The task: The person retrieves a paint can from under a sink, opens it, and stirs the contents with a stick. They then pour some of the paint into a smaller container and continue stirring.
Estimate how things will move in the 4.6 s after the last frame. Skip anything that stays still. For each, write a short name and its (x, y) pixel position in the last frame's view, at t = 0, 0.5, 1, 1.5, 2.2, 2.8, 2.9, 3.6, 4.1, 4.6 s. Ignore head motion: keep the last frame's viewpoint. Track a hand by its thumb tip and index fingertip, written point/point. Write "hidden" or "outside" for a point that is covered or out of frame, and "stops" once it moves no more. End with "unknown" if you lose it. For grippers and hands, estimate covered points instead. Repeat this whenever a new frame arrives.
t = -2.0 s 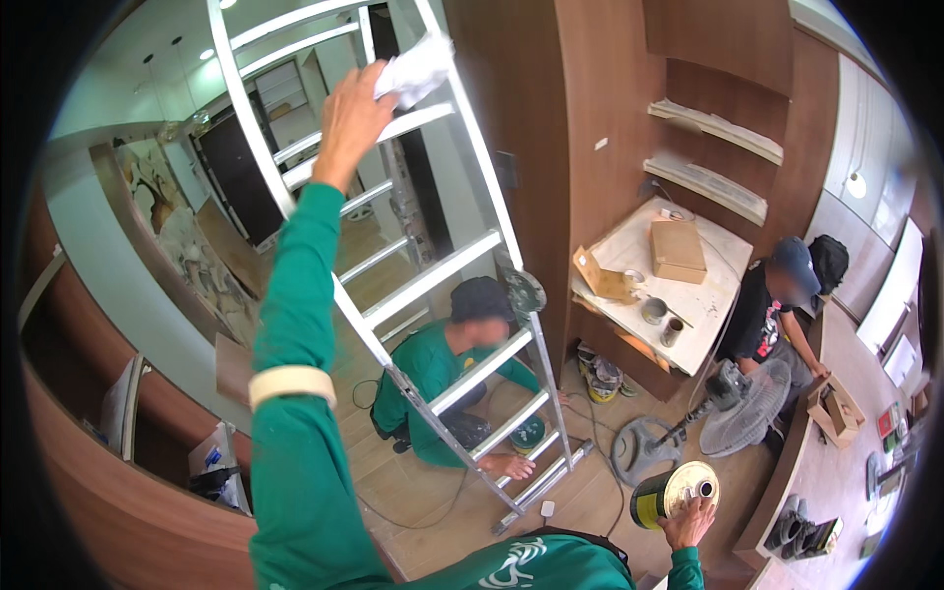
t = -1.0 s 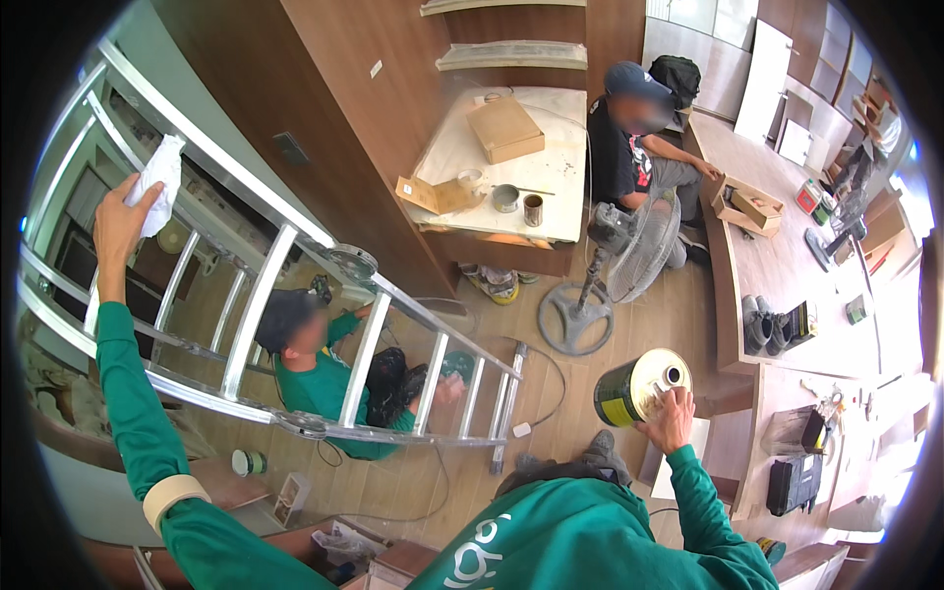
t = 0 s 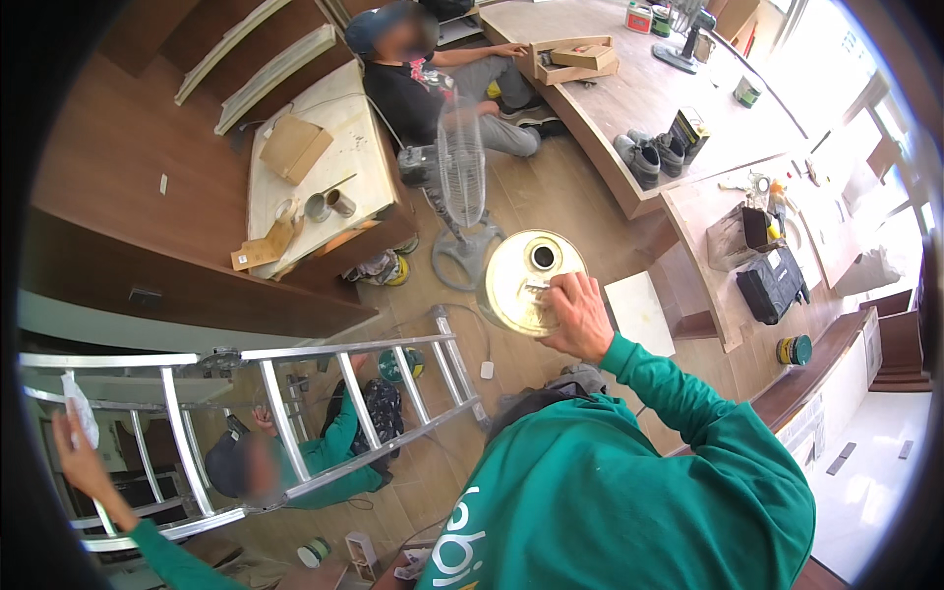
round green and yellow can: (531, 282) (588, 291) (649, 280) (724, 211) (739, 205) (740, 201) (741, 202) (711, 227) (764, 319) (760, 321)
right hand: (545, 334)/(548, 300) (627, 346)/(646, 315) (663, 341)/(701, 308) (742, 250)/(763, 242) (752, 242)/(756, 244) (753, 237)/(759, 237) (753, 239)/(759, 239) (747, 245)/(755, 223) (756, 344)/(764, 325) (750, 332)/(764, 323)

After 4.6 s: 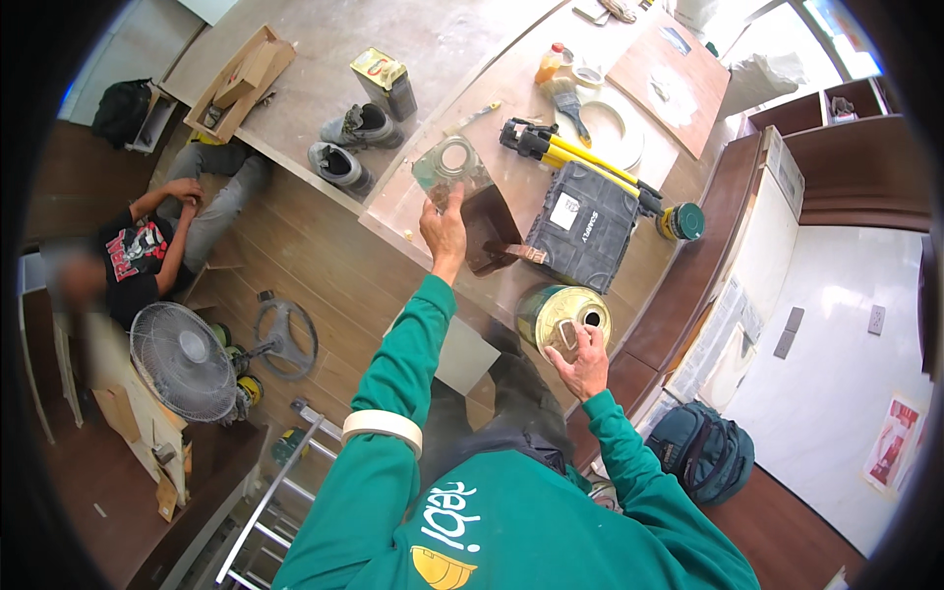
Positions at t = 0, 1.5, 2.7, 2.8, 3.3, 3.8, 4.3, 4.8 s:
cut-open square tin: (470, 206) (468, 202) (459, 210) (457, 212) (454, 195) (452, 190) (444, 191) (434, 196)
wooden stirring stick: (525, 252) (507, 244) (503, 243) (495, 254) (483, 235) (474, 231) (473, 237) (467, 270)
left hand: (458, 183)/(446, 186) (452, 185)/(449, 189) (434, 199)/(443, 202) (433, 205)/(441, 209) (424, 183)/(436, 184) (424, 177)/(436, 181) (414, 175)/(427, 177) (405, 177)/(418, 179)
right hand: (550, 351)/(573, 322) (510, 258)/(501, 246) (494, 258)/(495, 241) (478, 261)/(478, 245) (469, 241)/(467, 229) (469, 250)/(464, 240) (472, 262)/(468, 252) (468, 275)/(465, 264)

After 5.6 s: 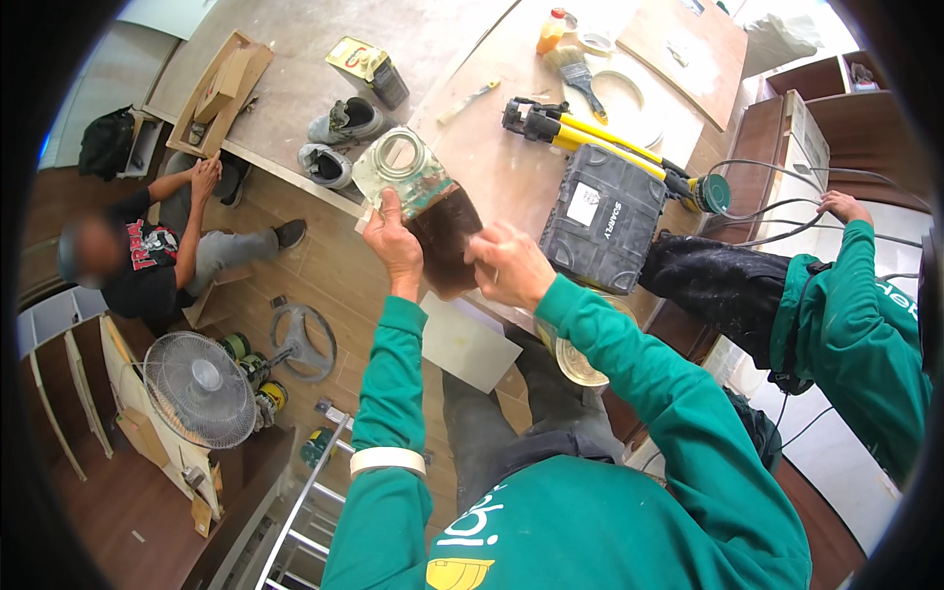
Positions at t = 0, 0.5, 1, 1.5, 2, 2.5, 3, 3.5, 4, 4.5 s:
wooden stirring stick: (479, 257) (458, 245) (454, 246) (466, 265) (463, 267) (450, 253) (467, 274) (467, 259) (475, 276) (463, 243)
right hand: (482, 267)/(472, 261) (461, 261)/(454, 254) (463, 269)/(456, 263) (477, 287)/(471, 282) (477, 279)/(468, 278) (458, 269)/(453, 270) (483, 293)/(478, 293) (485, 274)/(478, 271) (486, 292)/(479, 287) (467, 253)/(466, 255)

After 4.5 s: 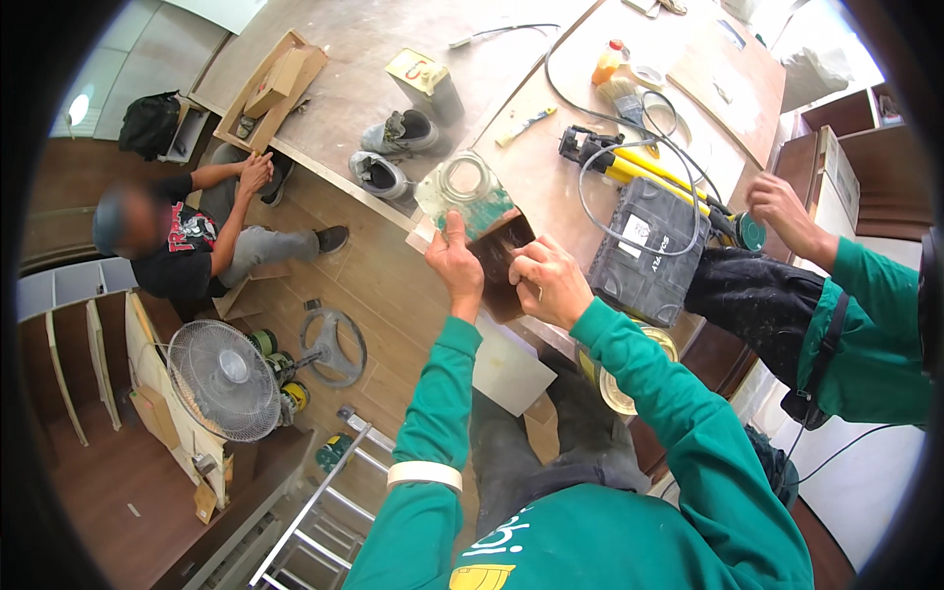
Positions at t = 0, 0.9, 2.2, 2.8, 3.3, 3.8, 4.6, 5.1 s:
wooden stirring stick: (521, 270) (523, 294) (515, 266) (529, 298) (524, 287) (518, 264) (520, 262) (530, 277)
left hand: (449, 212)/(467, 219) (445, 204)/(465, 212) (450, 211)/(469, 218) (449, 211)/(463, 210) (451, 214)/(464, 213) (455, 212)/(470, 216) (459, 214)/(472, 215) (465, 221)/(477, 226)
right hand: (524, 280)/(523, 282) (534, 315)/(533, 313) (520, 292)/(520, 290) (538, 320)/(534, 320) (532, 303)/(529, 304) (524, 282)/(520, 282) (525, 283)/(523, 282) (538, 297)/(533, 295)

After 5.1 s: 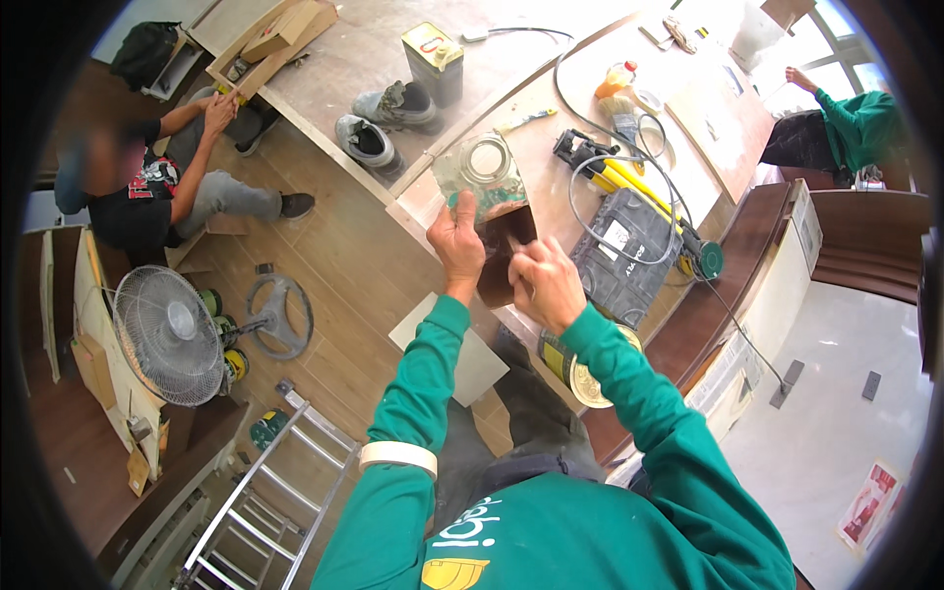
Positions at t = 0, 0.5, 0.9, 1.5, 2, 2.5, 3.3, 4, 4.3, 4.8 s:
cut-open square tin: (491, 212) (486, 214) (480, 211) (477, 204) stops
wooden stirring stick: (519, 260) (520, 279) (519, 289) (513, 249) (512, 284) (518, 259) (506, 273) (507, 284) (506, 284) (504, 262)
left hand: (465, 194)/(471, 202) (458, 192)/(467, 195) (450, 186)/(463, 201) (452, 179)/(465, 196) (448, 176)/(462, 196) (447, 177)/(462, 191) stops
right hand: (523, 280)/(520, 278) (520, 300)/(520, 297) (522, 305)/(518, 305) (514, 268)/(514, 267) (516, 295)/(513, 293) (515, 276)/(513, 273) (511, 297)/(508, 291) (512, 294)/(509, 292) (508, 297)/(508, 296) (505, 283)/(506, 282)

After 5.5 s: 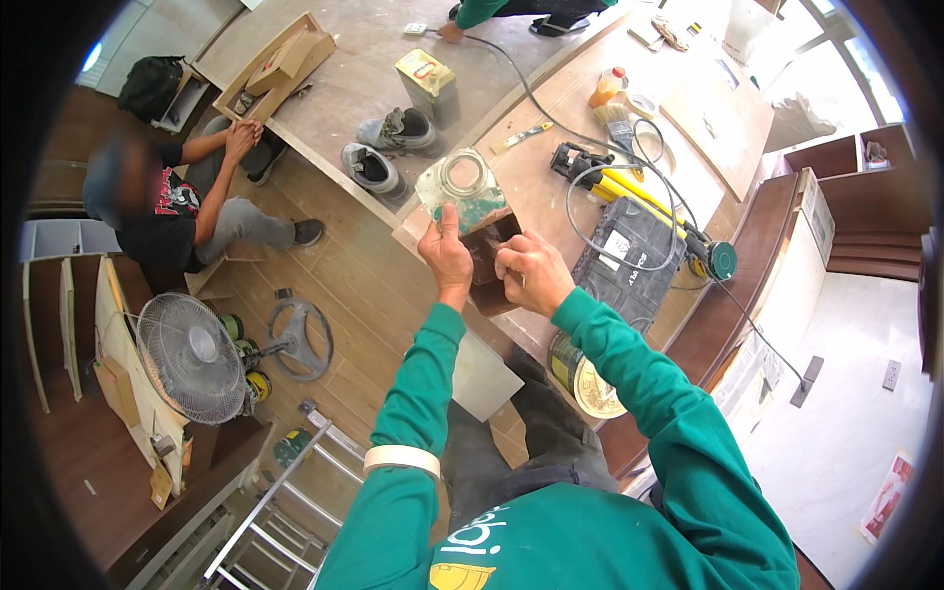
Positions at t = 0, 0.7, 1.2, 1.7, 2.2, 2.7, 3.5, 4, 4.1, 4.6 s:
wooden stirring stick: (500, 252) (509, 298) (512, 260) (509, 270) (518, 301) (526, 300) (497, 289) (510, 289) (510, 267) (519, 295)
right hand: (512, 274)/(507, 274) (514, 319)/(514, 318) (515, 290)/(515, 287) (518, 294)/(516, 293) (524, 319)/(519, 320) (530, 314)/(526, 312) (505, 305)/(500, 305) (516, 306)/(512, 306) (514, 282)/(511, 282) (531, 308)/(522, 303)

